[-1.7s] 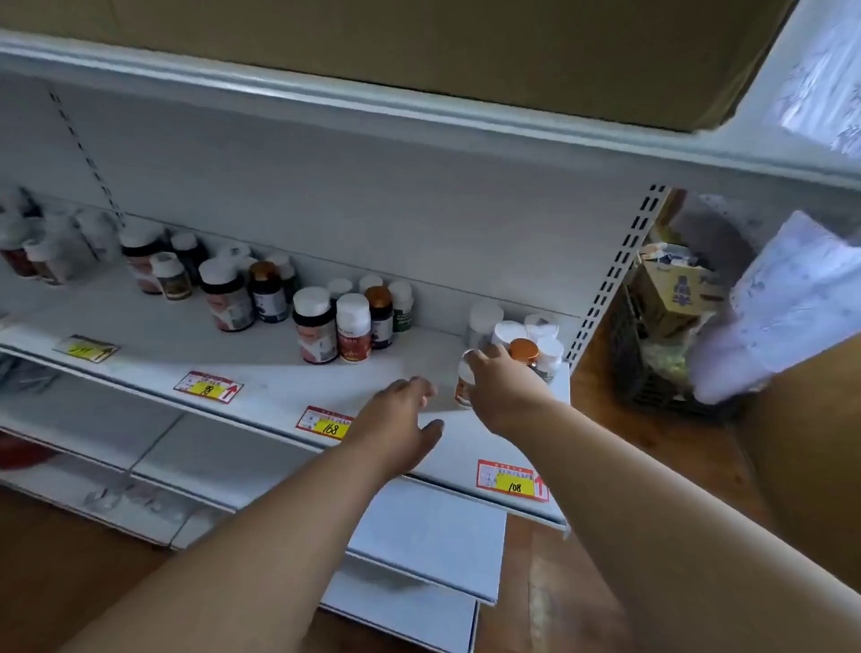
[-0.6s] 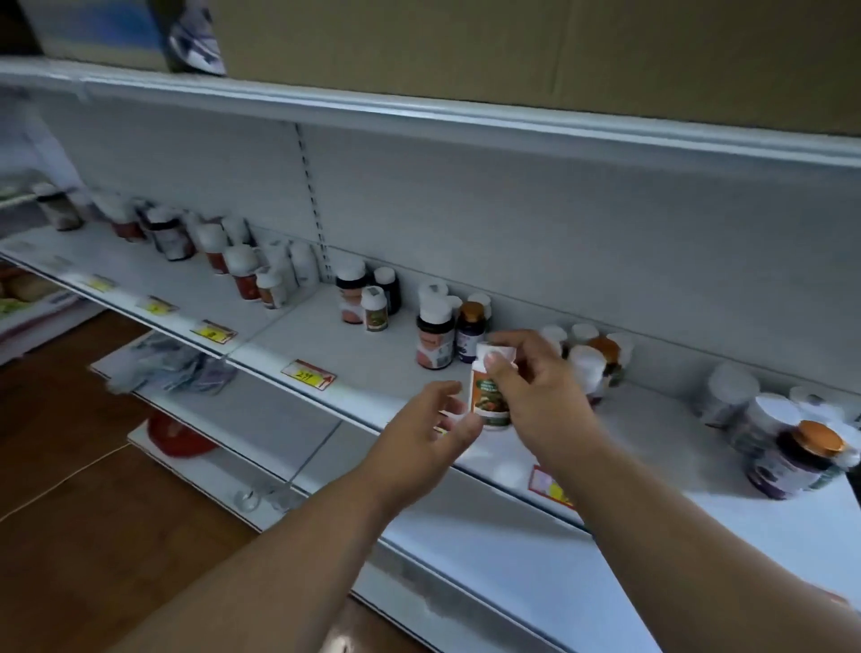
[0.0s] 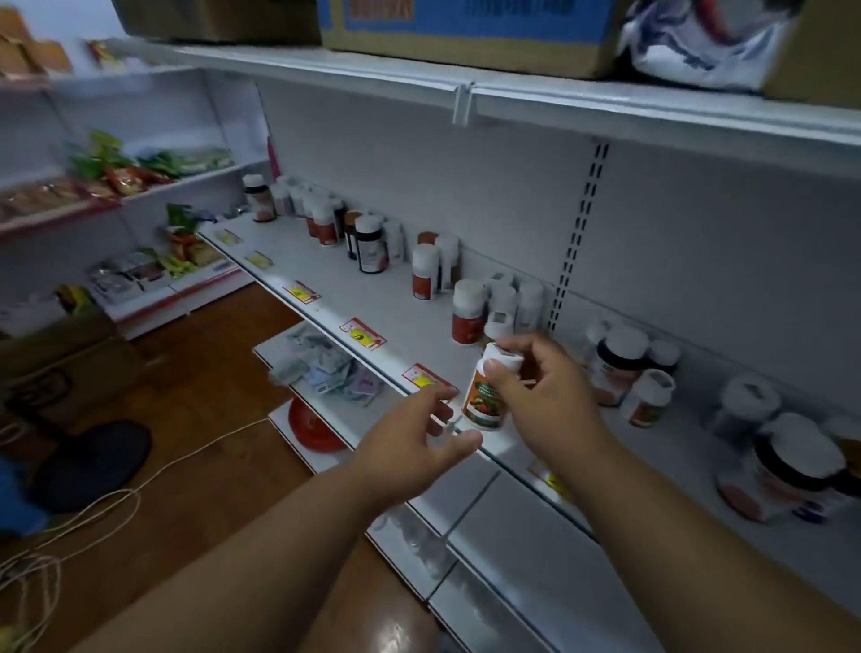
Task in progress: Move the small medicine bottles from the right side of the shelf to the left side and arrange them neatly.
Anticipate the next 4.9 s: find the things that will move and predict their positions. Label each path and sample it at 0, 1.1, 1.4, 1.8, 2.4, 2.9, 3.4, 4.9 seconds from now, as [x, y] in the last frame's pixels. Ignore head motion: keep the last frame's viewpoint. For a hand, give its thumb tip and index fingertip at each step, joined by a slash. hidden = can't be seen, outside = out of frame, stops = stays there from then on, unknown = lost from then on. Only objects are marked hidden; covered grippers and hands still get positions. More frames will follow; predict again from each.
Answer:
small white bottle with orange and green label: [491, 386] [424, 332] stops
dark bottle with brown cap: outside outside outside outside outside outside outside [768, 543]
left hand: [481, 430]/[460, 385] [421, 361]/[420, 348] [394, 340]/[397, 309] [472, 427]/[487, 383] outside outside outside [758, 611]/[698, 532]
right hand: [486, 360]/[493, 346] [411, 328]/[427, 318] [422, 309]/[440, 303] [554, 423]/[587, 410] outside outside outside [751, 560]/[793, 515]

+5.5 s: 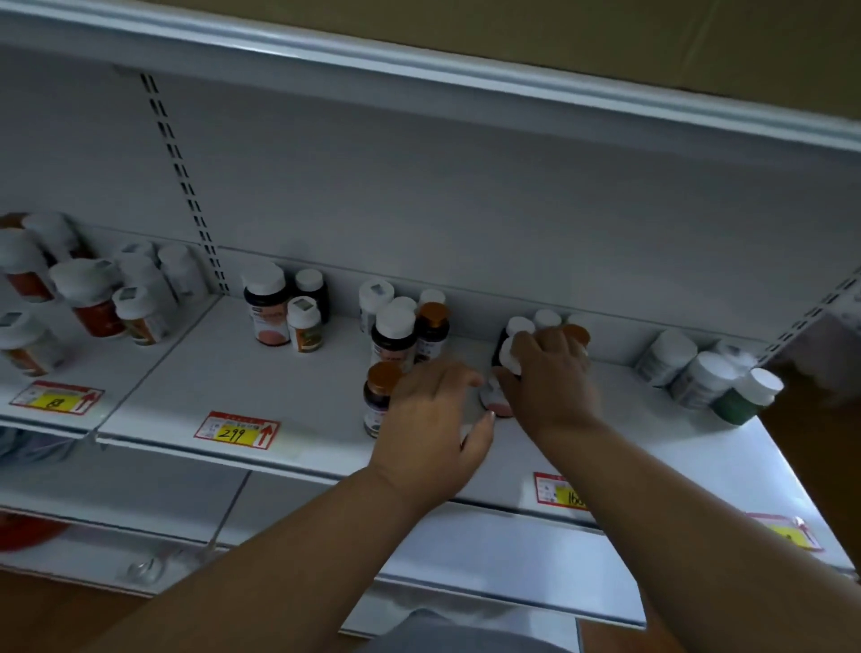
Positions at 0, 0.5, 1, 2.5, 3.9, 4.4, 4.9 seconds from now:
large dark bottle with white cap and pink label: [503, 380] [487, 378] [407, 362] [204, 362] stops
white bottle with red label: [560, 371] [560, 371] [560, 371] [560, 371] [527, 371] [73, 369] outside
left hand: [484, 412]/[473, 383] [505, 443]/[490, 411] [422, 427]/[384, 369] [184, 410]/[176, 379] [522, 412]/[484, 367] [24, 442]/[66, 382] outside
right hand: [501, 367]/[520, 346] [495, 399]/[500, 347] [383, 370]/[417, 291] [158, 369]/[201, 313] [533, 347]/[549, 319] [20, 347]/[36, 305] outside

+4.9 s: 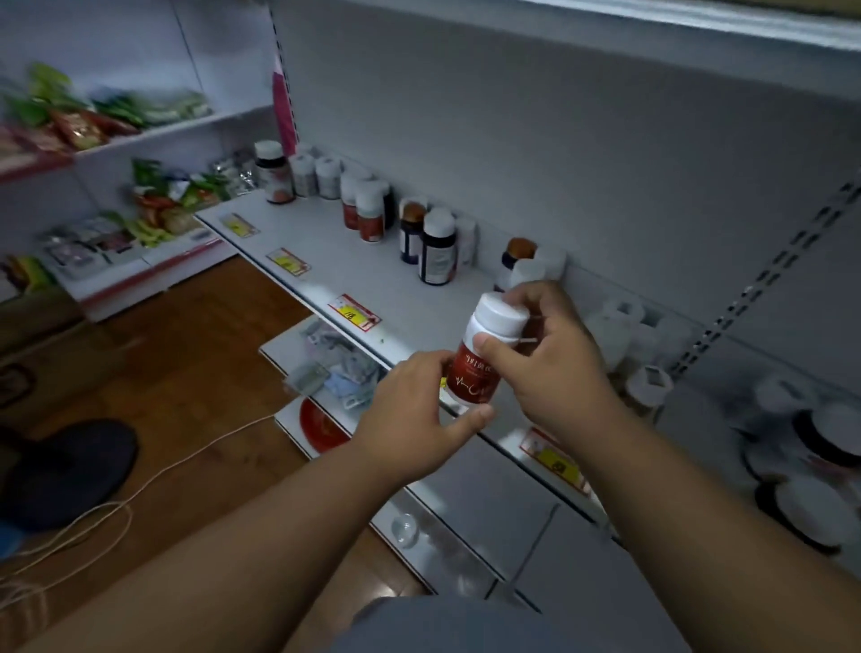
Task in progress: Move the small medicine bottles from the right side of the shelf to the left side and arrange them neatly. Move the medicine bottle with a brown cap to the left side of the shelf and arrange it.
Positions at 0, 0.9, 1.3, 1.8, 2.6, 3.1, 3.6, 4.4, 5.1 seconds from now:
white bottle with red label: [483, 350] [450, 316] stops
left hand: [492, 407]/[464, 359] [430, 363]/[426, 339] [418, 341]/[421, 302] outside/[768, 632] outside outside outside outside outside
right hand: [476, 337]/[503, 301] [431, 308]/[457, 289] [428, 303]/[464, 276] outside outside outside outside outside outside

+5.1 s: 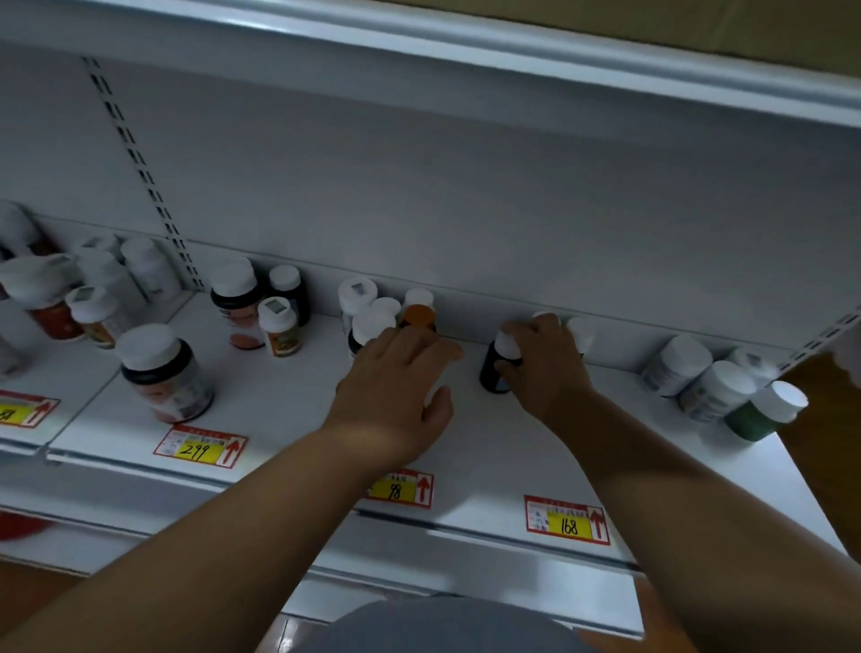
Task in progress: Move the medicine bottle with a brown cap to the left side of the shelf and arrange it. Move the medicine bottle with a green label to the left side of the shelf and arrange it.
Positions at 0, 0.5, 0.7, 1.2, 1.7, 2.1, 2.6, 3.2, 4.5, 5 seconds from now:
dark bottle with white cap and blue label: [500, 362] [486, 353] [309, 372] outside outside outside outside outside hidden hidden
left hand: [444, 384]/[452, 348] [438, 380]/[420, 341] [250, 409]/[264, 353] outside outside outside outside outside outside outside
right hand: [503, 364]/[507, 328] [492, 307]/[506, 307] [293, 302]/[313, 305] outside outside outside outside outside outside outside

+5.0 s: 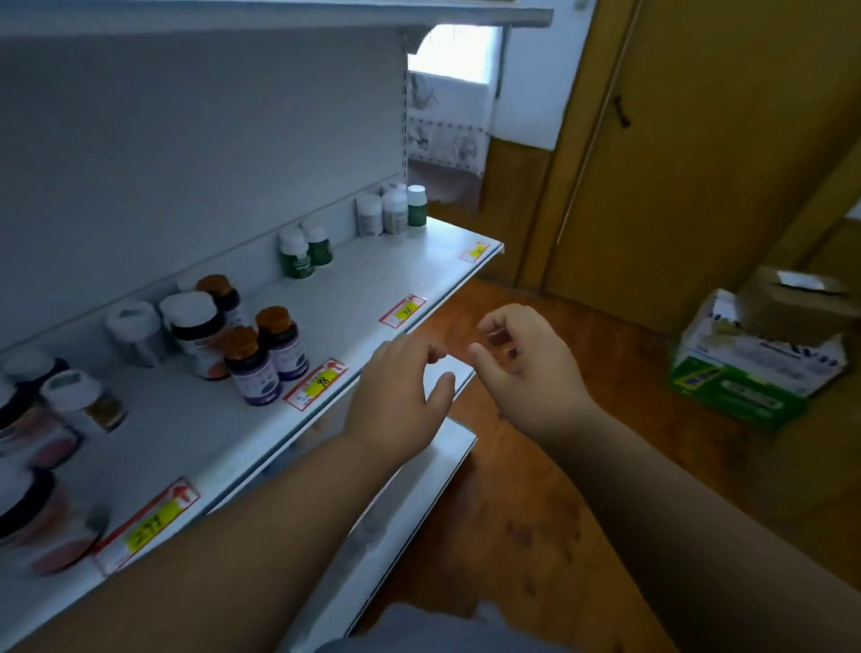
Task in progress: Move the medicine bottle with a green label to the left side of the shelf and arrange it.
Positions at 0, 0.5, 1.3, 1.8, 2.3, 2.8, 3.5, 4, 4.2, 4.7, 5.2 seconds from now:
white bottle with green label: [417, 205] [417, 205] [421, 206] [433, 214] [392, 281] [369, 289] stops
white bottle with white and gold label: [394, 211] [394, 211] [394, 211] [394, 211] [394, 211] [394, 211] [394, 211] [396, 214] [403, 210] [424, 207] [379, 335]
left hand: [450, 375]/[444, 359] [432, 252]/[422, 242] [438, 218]/[425, 216] [453, 227]/[421, 229] [412, 309]/[363, 306] [398, 303]/[358, 321] [414, 232]/[365, 212] [426, 210]/[391, 194] [425, 205]/[388, 196] [435, 203]/[439, 225] [404, 330]/[375, 341]
right hand: [472, 348]/[477, 333] [439, 230]/[442, 220] [425, 209]/[420, 187] [427, 200]/[421, 193] [386, 270]/[384, 252] [367, 291]/[358, 267] [405, 217]/[400, 207] [399, 204]/[398, 198] [409, 191]/[407, 186] [423, 180]/[421, 178] [352, 313]/[351, 316]

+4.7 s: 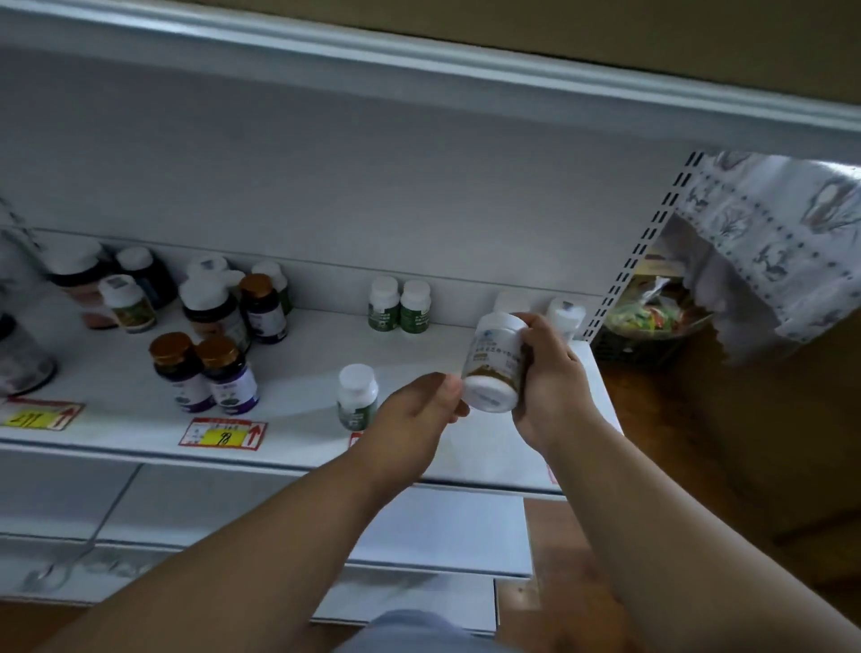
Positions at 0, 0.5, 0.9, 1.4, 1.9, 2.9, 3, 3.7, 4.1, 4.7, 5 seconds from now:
white bottle with white and gold label: [495, 362] [152, 466] outside outside outside outside outside outside stops
left hand: [450, 374]/[470, 402] [75, 505]/[146, 468] outside outside outside outside outside outside outside outside outside
right hand: [515, 330]/[502, 326] [125, 420]/[117, 421] outside outside outside outside outside outside outside outside outside

